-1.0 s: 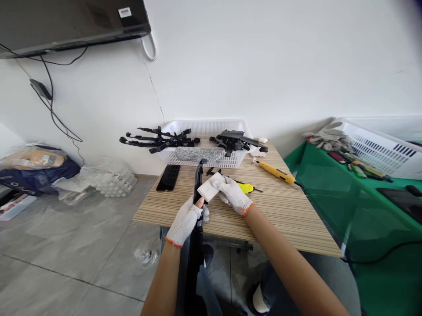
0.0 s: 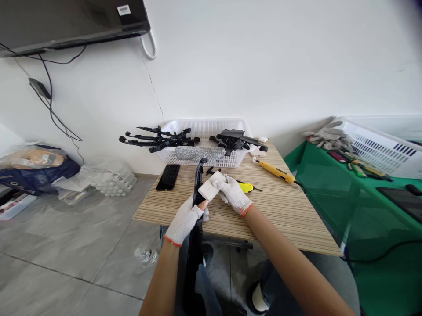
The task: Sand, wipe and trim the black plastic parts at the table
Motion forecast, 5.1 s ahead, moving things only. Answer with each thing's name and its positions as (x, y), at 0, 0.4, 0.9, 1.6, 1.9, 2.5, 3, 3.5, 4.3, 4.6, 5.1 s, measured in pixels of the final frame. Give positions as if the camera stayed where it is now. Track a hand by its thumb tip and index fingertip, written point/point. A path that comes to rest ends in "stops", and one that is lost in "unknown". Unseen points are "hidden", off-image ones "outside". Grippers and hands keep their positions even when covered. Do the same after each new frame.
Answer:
right hand: (212, 182)/(218, 180) (211, 182)/(217, 180) (212, 182)/(217, 179) (210, 180)/(217, 182) (214, 178)/(217, 186) (213, 178)/(217, 187) stops

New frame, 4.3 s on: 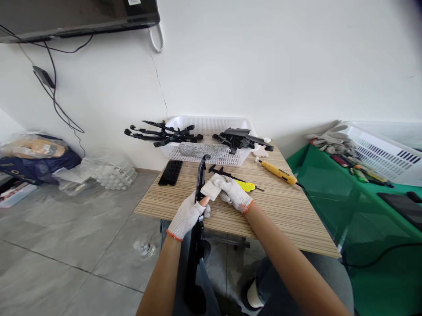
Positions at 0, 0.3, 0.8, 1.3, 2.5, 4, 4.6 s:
left hand: (211, 196)/(209, 199) (210, 196)/(209, 199) (212, 197)/(208, 201) (207, 195)/(208, 200) (206, 190)/(203, 196) (207, 191)/(205, 191) (205, 194)/(203, 191)

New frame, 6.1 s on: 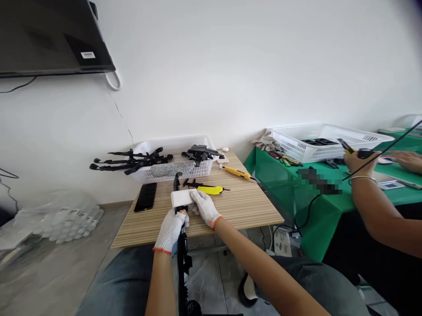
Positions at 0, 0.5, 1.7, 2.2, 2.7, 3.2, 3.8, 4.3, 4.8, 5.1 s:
long black plastic part: (182, 246) hidden (180, 250) (179, 249) (179, 252) (179, 257) (180, 254) (179, 253) stops
white sanding block: (183, 197) (187, 197) (187, 205) (186, 206) (193, 204) (198, 200) (206, 200) (194, 205) (191, 207) (194, 206)
right hand: (188, 191)/(192, 197) (191, 192)/(195, 199) (197, 202)/(197, 199) (195, 209)/(194, 202) (195, 209)/(201, 210) (202, 201)/(208, 194) (213, 194)/(217, 193) (198, 203)/(204, 196) (201, 200)/(206, 196) (204, 198)/(209, 194)

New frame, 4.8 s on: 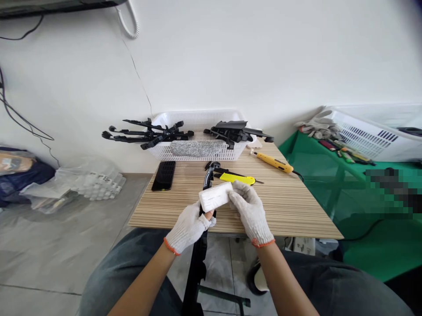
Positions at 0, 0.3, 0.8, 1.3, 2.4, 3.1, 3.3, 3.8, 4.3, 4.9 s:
white sanding block: (216, 197) (220, 196) (220, 194) (211, 199) (213, 196) (217, 194) (217, 196) (221, 194) (217, 195) (229, 196)
right hand: (231, 191)/(234, 185) (235, 190)/(239, 184) (233, 192)/(233, 188) (226, 194)/(227, 191) (230, 195)/(229, 190) (232, 194)/(231, 192) (233, 194)/(231, 192) (235, 192)/(234, 190) (231, 195)/(230, 193) (238, 195)/(237, 189)

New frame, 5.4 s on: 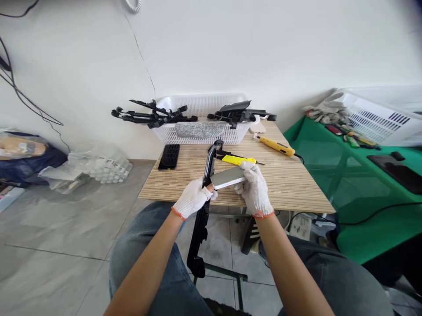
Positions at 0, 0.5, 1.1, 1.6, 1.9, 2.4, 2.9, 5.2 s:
white sanding block: (228, 177) (228, 177) (239, 159) (222, 167) (215, 173) (213, 171) (214, 172) hidden
left hand: (218, 182)/(214, 191) (219, 182)/(215, 189) (216, 181)/(216, 184) (216, 180)/(216, 185) (217, 181)/(216, 186) (216, 177)/(214, 184) (215, 179)/(214, 184) (220, 187)/(216, 180)
right hand: (244, 170)/(242, 167) (245, 171)/(239, 165) (248, 166)/(247, 165) (232, 172)/(229, 169) (230, 173)/(227, 170) (227, 176)/(223, 171) (227, 176)/(224, 171) unknown

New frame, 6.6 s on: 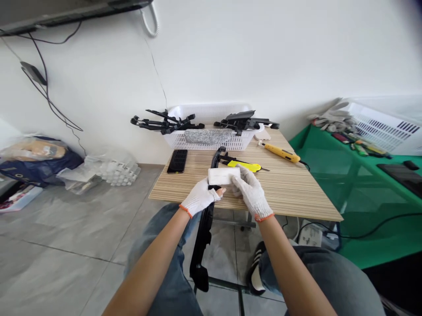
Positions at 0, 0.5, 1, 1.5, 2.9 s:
long black plastic part: (206, 221) (209, 226) (216, 222) (229, 216) (226, 215)
left hand: (226, 191)/(225, 182) (229, 192)/(229, 185) (226, 194)/(228, 186) (227, 194)/(221, 189) (220, 194)/(219, 192)

